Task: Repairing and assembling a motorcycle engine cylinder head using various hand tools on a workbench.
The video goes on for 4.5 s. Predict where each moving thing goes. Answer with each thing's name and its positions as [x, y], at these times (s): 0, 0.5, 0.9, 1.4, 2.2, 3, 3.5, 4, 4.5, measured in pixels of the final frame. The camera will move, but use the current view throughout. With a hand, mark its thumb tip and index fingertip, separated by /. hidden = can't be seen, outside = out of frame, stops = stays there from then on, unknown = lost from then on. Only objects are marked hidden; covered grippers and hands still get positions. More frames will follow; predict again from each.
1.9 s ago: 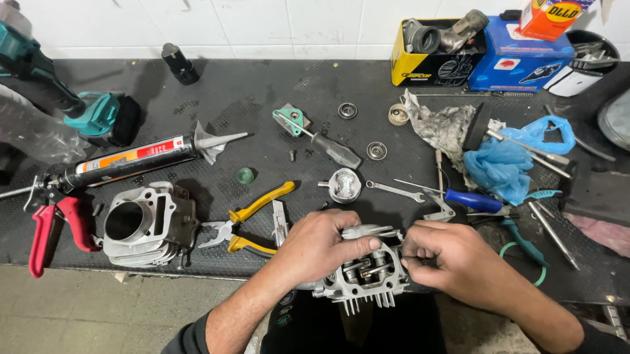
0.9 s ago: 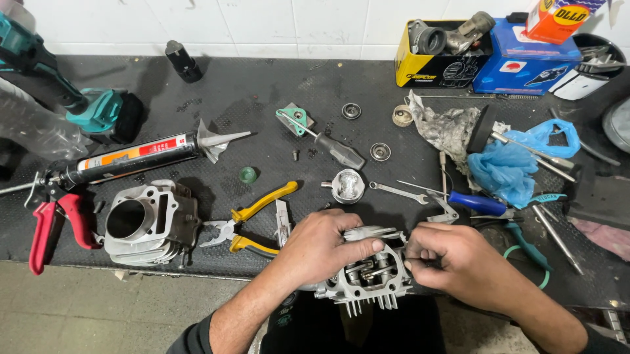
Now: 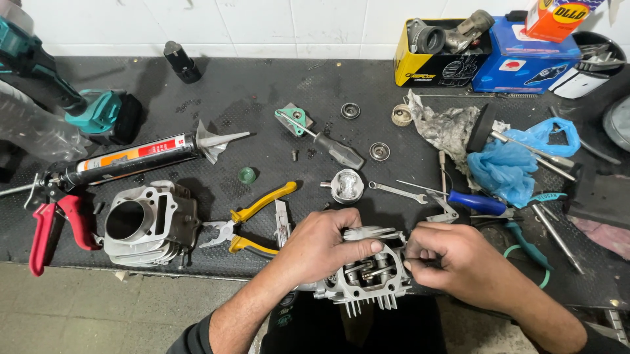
silver finned cylinder head with rocker arms: [366, 271] [365, 271] [364, 272] [367, 274] [389, 313] [392, 312] [380, 317] [407, 337] [404, 352]
teal-handled needle-nose pliers: [518, 229] [518, 229] [518, 229] [518, 229] [518, 229] [523, 231] [600, 187] outside [486, 343]
left hand: [380, 248]/[351, 243] [380, 248]/[359, 228] [379, 249]/[357, 241] [381, 250]/[357, 239] [424, 309]/[399, 273] [415, 306]/[418, 291] [411, 313]/[421, 285] outside/[374, 298] outside/[405, 312]
right hand: [411, 269]/[417, 258] [411, 269]/[417, 258] [411, 269]/[415, 258] [412, 268]/[415, 260] [430, 317]/[432, 311] [526, 263]/[547, 246] [624, 218]/[621, 210] outside outside

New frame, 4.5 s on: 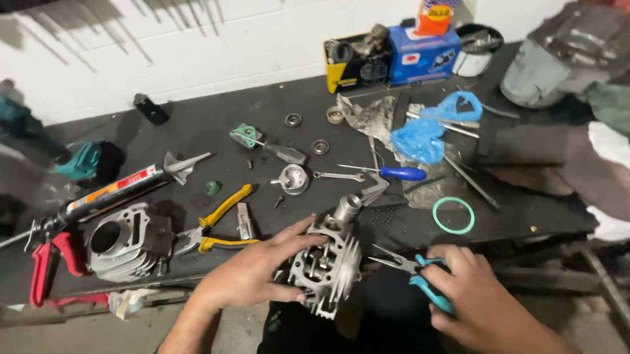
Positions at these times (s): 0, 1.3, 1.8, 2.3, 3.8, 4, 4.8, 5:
silver finned cylinder head with rocker arms: [325, 265] [332, 255] [323, 244] [316, 237] stops
teal-handled needle-nose pliers: [417, 270] [389, 289] [390, 288] [406, 297] hidden hidden [393, 288] [392, 289]
left hand: [301, 301]/[322, 235] [303, 286]/[327, 223] [304, 289]/[315, 205] [300, 283]/[309, 203] [296, 280]/[307, 207] [296, 282]/[308, 208] [286, 266]/[293, 238] [288, 264]/[295, 238]
right hand: [434, 314]/[423, 278] [406, 326]/[401, 287] [403, 311]/[393, 282] [411, 303]/[406, 289] unknown

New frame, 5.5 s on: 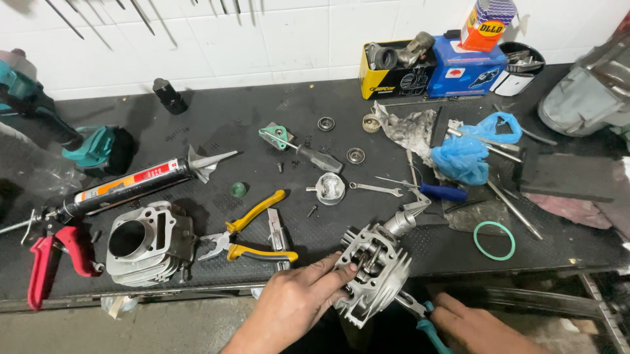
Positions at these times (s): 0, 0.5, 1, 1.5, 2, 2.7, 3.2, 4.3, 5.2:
silver finned cylinder head with rocker arms: [373, 271] [372, 271] [373, 273] [364, 259] [355, 263] [358, 264] stops
teal-handled needle-nose pliers: [423, 317] [424, 317] [427, 318] hidden hidden [404, 313] outside [395, 322] [394, 323]
left hand: [341, 295]/[351, 271] [339, 293]/[351, 270] [342, 292]/[353, 267] [331, 274]/[322, 267] [321, 278]/[315, 275] [329, 281]/[321, 278] [325, 270]/[318, 269] stops
right hand: [451, 339]/[435, 314] [452, 344]/[437, 315] [460, 349]/[440, 308] unknown

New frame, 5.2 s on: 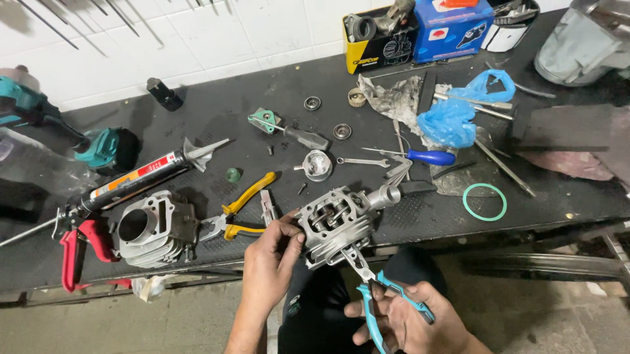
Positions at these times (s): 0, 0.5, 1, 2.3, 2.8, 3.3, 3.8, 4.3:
right hand: [407, 288]/[364, 292] [413, 289]/[370, 296] [421, 280]/[380, 290] [413, 283]/[380, 291] [404, 297]/[374, 294] [402, 293]/[380, 287] [408, 283]/[371, 281] [412, 278]/[370, 276]

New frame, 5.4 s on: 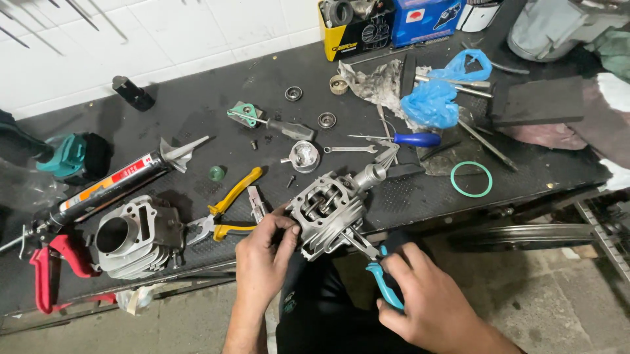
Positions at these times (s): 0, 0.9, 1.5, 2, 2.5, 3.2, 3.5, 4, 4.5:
left hand: [295, 228]/[289, 223] [296, 229]/[290, 226] [295, 227]/[289, 224] [295, 228]/[290, 221] [293, 226]/[289, 217] [297, 225]/[293, 216] [296, 228]/[293, 219] [338, 250]/[307, 198] [337, 248]/[300, 194]
right hand: [383, 307]/[384, 262] [376, 310]/[382, 269] [376, 319]/[369, 276] [379, 317]/[371, 281] [388, 309]/[365, 266] [391, 303]/[372, 274] [390, 307]/[370, 277] [378, 315]/[376, 260] [357, 266]/[357, 220]

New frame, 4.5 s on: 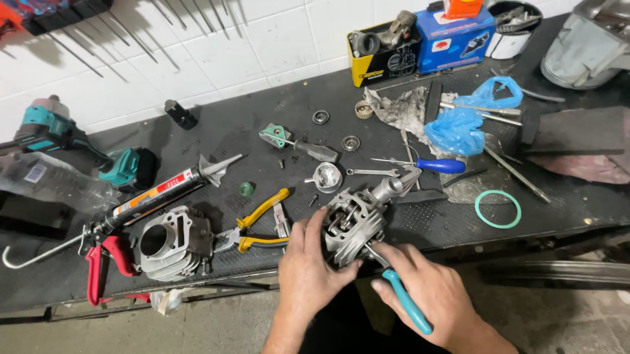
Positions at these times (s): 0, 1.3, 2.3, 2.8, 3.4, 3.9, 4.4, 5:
teal-handled needle-nose pliers: [390, 272] [398, 260] [398, 260] [397, 261] [399, 265] stops
left hand: [357, 265]/[324, 210] [350, 267]/[311, 210] [317, 246]/[309, 242] stops
right hand: [375, 284]/[378, 240] [387, 257]/[389, 268] [384, 257]/[390, 270] [385, 258]/[389, 270] [388, 252]/[390, 265] [394, 246]/[395, 261] stops

